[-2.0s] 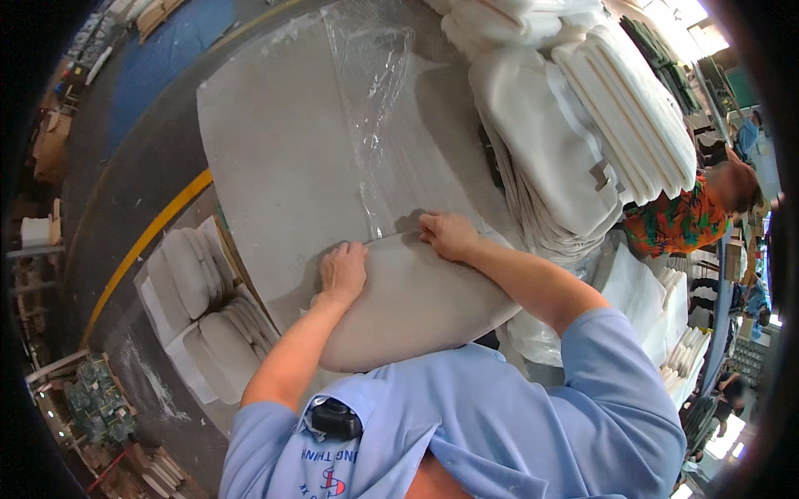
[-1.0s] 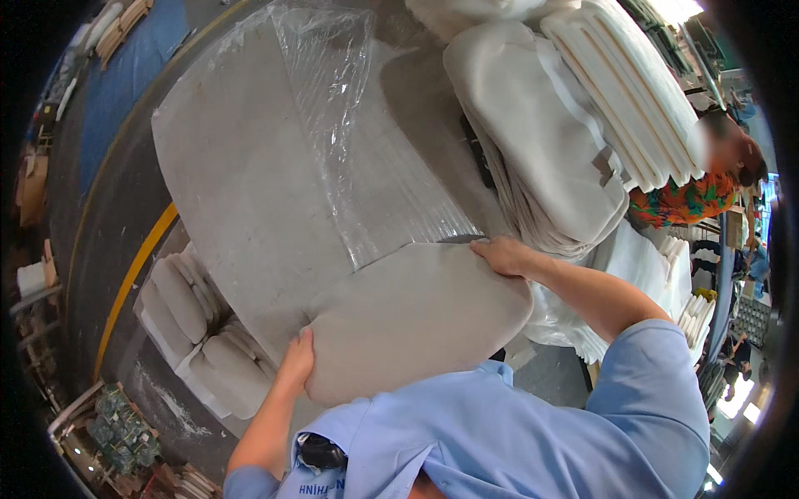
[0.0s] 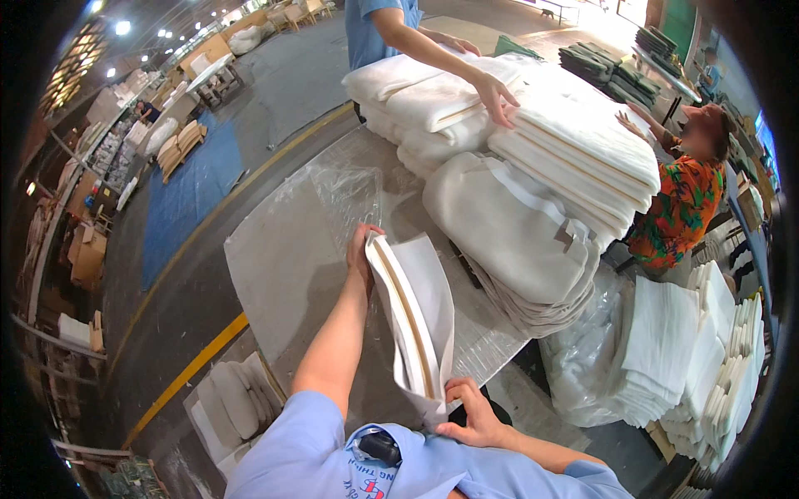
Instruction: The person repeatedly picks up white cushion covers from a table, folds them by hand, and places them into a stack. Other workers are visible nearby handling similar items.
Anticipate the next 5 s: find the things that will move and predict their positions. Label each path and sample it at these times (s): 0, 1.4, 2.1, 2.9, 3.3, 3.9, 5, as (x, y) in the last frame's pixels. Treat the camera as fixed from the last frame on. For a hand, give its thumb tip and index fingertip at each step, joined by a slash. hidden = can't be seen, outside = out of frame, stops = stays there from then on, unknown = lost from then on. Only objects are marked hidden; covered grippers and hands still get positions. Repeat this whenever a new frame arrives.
beige covered chair back cushion: (413, 327) (433, 332) (422, 322) (412, 314) (417, 309) (421, 314) (379, 347)
left hand: (361, 219)/(380, 231) (397, 216)/(409, 223) (364, 220)/(373, 220) (361, 169)/(387, 181) (354, 175)/(379, 178) (374, 220)/(391, 217) (360, 440)/(332, 400)
right hand: (436, 429)/(450, 400) (395, 256)/(391, 252) (372, 197)/(361, 203) (379, 249)/(369, 236) (376, 244)/(372, 237) (384, 247)/(381, 242) (465, 241)/(438, 252)

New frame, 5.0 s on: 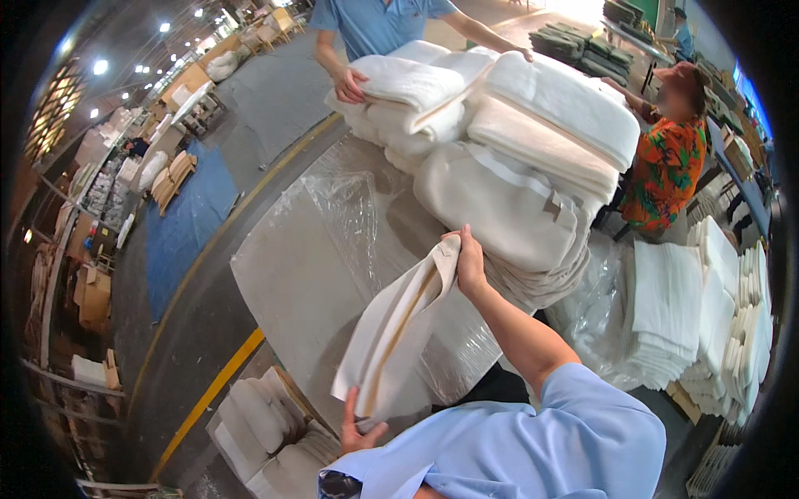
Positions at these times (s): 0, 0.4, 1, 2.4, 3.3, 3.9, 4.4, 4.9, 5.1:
beige covered chair back cushion: (396, 331) (409, 320) (441, 320) (442, 319) (435, 318) (443, 351) (446, 379) (447, 386) (447, 390)
left hand: (386, 425)/(356, 389) (411, 372)/(382, 333) (441, 230)/(440, 222) (424, 240)/(424, 239) (374, 380)/(385, 386) (334, 375)/(353, 378) (377, 394)/(380, 387) (434, 386)/(432, 373) (425, 377)/(425, 370)
right hand: (465, 223)/(442, 237) (419, 257)/(438, 228) (453, 231)/(449, 231) (429, 226)/(425, 226) (481, 222)/(472, 218) (530, 280)/(508, 293) (491, 319)/(491, 319) (461, 372)/(459, 360) (458, 359)/(459, 353)

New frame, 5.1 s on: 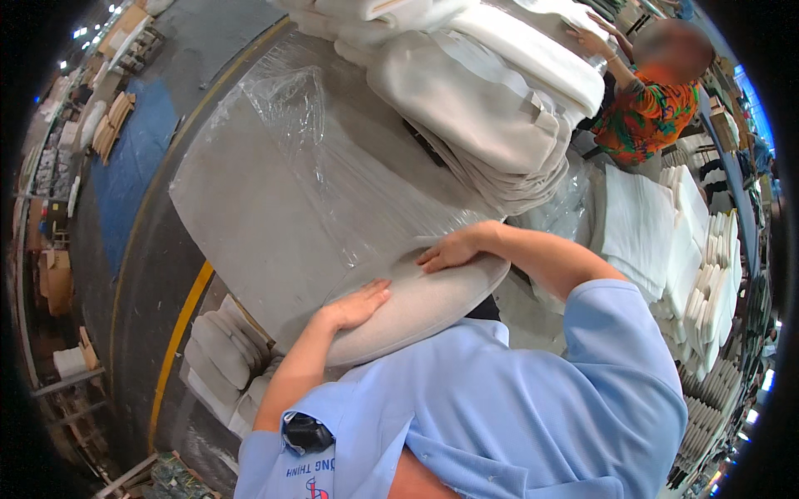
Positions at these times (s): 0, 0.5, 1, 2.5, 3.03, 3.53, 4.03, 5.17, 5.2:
beige covered chair back cushion: (412, 306) (388, 302) (395, 240) (412, 283) (409, 280) (420, 298) stops
left hand: (387, 291)/(386, 282) (274, 317)/(301, 311) (271, 257)/(271, 243) (381, 255)/(369, 248) (350, 282)/(341, 284) (353, 282)/(349, 291) (350, 277)/(338, 273) (413, 301)/(397, 278) (413, 301)/(397, 278)
right hand: (424, 271)/(423, 263) (446, 315)/(420, 270) (444, 272)/(433, 225) (416, 264)/(410, 248) (425, 223)/(420, 217) (433, 231)/(432, 228) (431, 219)/(434, 212) (439, 286)/(430, 259) (439, 286)/(430, 259)

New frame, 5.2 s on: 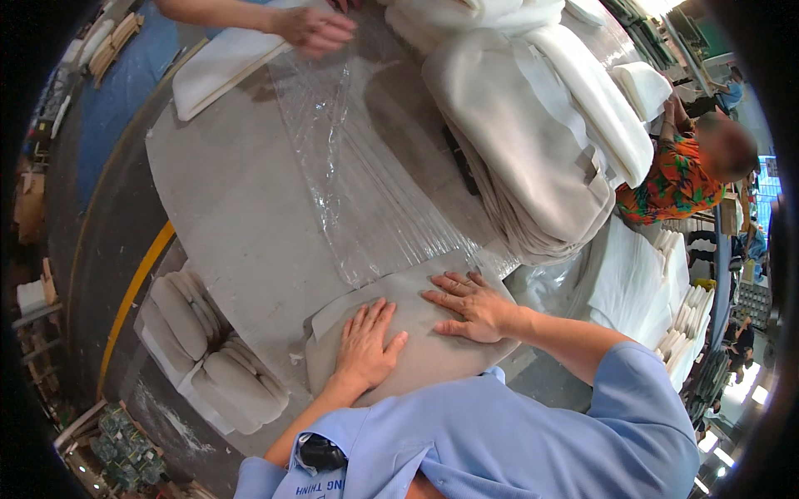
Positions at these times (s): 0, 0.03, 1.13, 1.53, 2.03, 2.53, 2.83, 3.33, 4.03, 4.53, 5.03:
beige covered chair back cushion: (409, 334) (409, 334) (396, 339) (406, 322) (403, 322) (405, 317) (389, 322) (392, 302) (412, 309) (410, 314) (394, 308)
left hand: (403, 337)/(388, 304) (403, 337)/(388, 304) (376, 312)/(367, 289) (333, 340)/(333, 319) (312, 347)/(314, 331) (311, 326)/(320, 318) (303, 326)/(315, 319) (219, 291)/(228, 259) (355, 263)/(355, 266) (356, 276)/(338, 258) (310, 320)/(290, 306)
right hand: (437, 330)/(428, 292) (437, 331)/(428, 292) (376, 313)/(379, 289) (453, 297)/(446, 278) (467, 300)/(456, 281) (461, 302)/(452, 278) (427, 359)/(395, 334) (431, 327)/(435, 273) (436, 401)/(418, 343) (454, 304)/(465, 267) (450, 271)/(475, 271)

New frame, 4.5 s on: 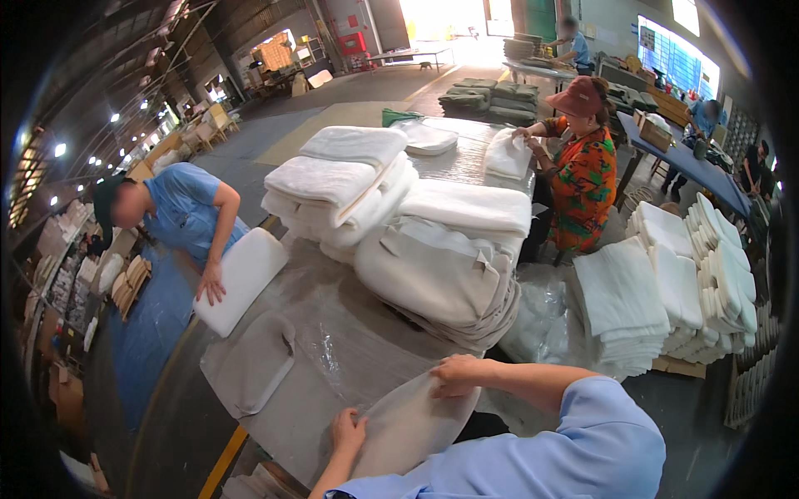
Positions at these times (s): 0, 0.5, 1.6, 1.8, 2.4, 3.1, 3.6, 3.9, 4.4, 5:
beige covered chair back cushion: (415, 424) (412, 432) (424, 435) (425, 435) (426, 435) (414, 428) (378, 402) stops
left hand: (369, 415)/(355, 410) (357, 464)/(341, 462) (364, 466)/(348, 467) (364, 464)/(350, 466) (364, 460)/(354, 466) (342, 451)/(341, 457) (331, 442)/(326, 449) (326, 445)/(324, 449) (327, 448)/(325, 452) (331, 455)/(325, 457)
right hand: (430, 399)/(433, 376) (430, 386)/(457, 379) (431, 380)/(454, 368) (429, 381)/(454, 369) (433, 380)/(455, 372) (431, 364)/(445, 357) (383, 362)/(380, 333) (377, 369)/(378, 334) (356, 435)/(346, 399) (391, 344)/(394, 328)

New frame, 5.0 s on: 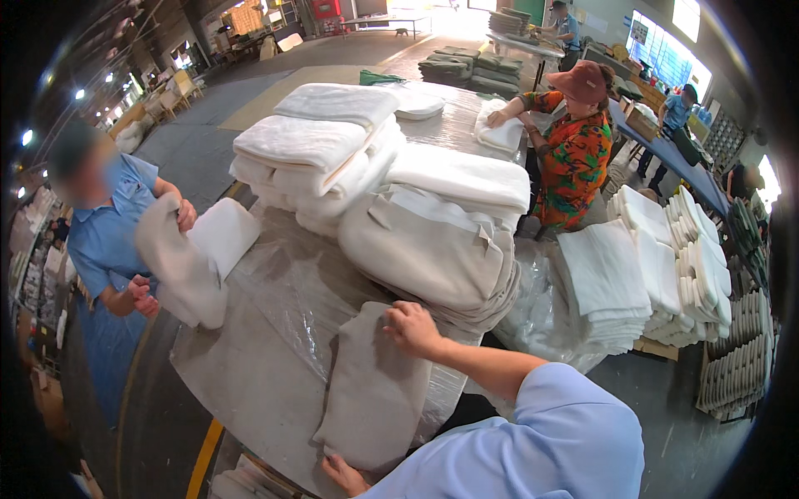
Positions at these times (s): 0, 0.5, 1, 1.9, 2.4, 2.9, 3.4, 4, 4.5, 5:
beige covered chair back cushion: (375, 389) (373, 389) (373, 386) (390, 423) outside outside outside outside outside outside
left hand: (327, 452)/(319, 453) (327, 450)/(315, 453) (333, 445)/(317, 446) (376, 486)/(372, 478) outside outside outside outside outside outside
right hand: (385, 327)/(387, 310) (359, 330)/(372, 309) (363, 326)/(359, 304) (409, 335)/(402, 331) outside outside outside outside outside outside

